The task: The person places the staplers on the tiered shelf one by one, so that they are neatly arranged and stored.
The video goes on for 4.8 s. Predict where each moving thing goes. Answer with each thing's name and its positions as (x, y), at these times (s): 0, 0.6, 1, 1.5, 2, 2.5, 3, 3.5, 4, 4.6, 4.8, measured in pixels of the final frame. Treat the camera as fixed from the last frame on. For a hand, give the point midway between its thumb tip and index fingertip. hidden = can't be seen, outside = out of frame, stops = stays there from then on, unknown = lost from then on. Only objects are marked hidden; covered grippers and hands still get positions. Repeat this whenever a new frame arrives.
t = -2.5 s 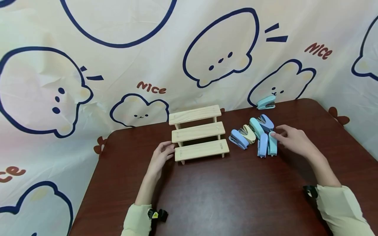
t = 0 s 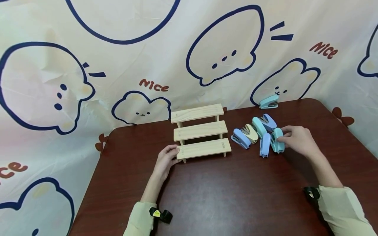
mint green stapler: (278, 140) (281, 136) (283, 133) (284, 131) (288, 124) (290, 115) (273, 107) (255, 90) (237, 88) (226, 96) (223, 97)
right hand: (275, 135) (281, 130) (283, 127) (284, 123) (290, 115) (293, 108) (275, 99) (256, 82) (237, 80) (224, 89) (220, 90)

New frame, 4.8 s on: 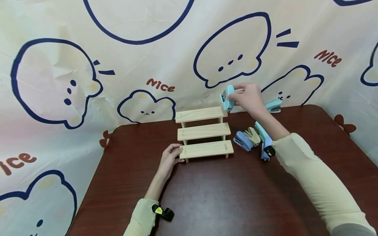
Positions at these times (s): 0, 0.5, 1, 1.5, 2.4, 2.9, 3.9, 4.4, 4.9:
mint green stapler: (228, 99) (222, 101) (220, 104) stops
right hand: (225, 92) (220, 96) (217, 99) (214, 100) (221, 98) (256, 109) (264, 121) (259, 127) (258, 129)

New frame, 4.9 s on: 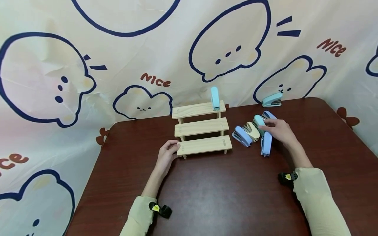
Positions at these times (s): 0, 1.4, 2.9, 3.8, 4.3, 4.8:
mint green stapler: (259, 125) (261, 123) (266, 116) (265, 114) (264, 111) (257, 103)
right hand: (257, 124) (259, 122) (264, 114) (263, 111) (262, 108) (257, 99)

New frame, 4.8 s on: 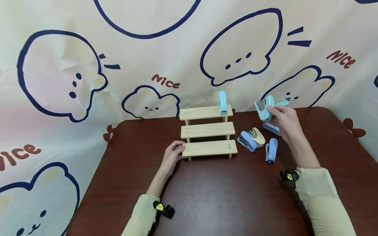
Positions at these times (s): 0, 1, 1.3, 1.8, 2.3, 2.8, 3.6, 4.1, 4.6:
mint green stapler: (266, 109) (257, 94) (250, 91) (232, 91) (218, 95) (209, 97) (205, 103) stops
right hand: (265, 106) (257, 86) (251, 83) (230, 84) (216, 90) (205, 93) (200, 100) (200, 102) (212, 101)

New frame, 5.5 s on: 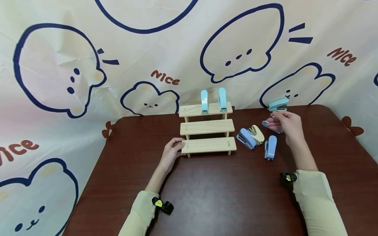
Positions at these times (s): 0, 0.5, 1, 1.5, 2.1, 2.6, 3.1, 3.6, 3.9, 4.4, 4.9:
right hand: (267, 112) (279, 116) (275, 125) (278, 125) (273, 127) (270, 125) (268, 125) (268, 126) (267, 127) (267, 128) (270, 128)

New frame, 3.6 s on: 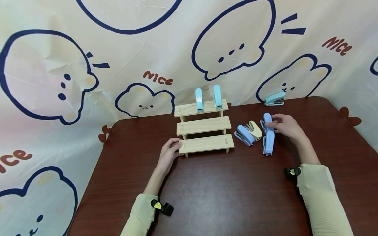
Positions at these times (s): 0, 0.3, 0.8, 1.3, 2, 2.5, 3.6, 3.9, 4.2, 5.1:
periwinkle blue stapler: (267, 123) (267, 122) (267, 122) (269, 122) (272, 119) (275, 112) (270, 108) (272, 104) (276, 101) (267, 92)
right hand: (265, 121) (264, 122) (264, 123) (268, 123) (270, 120) (272, 110) (269, 105) (272, 97) (278, 92) (269, 84)

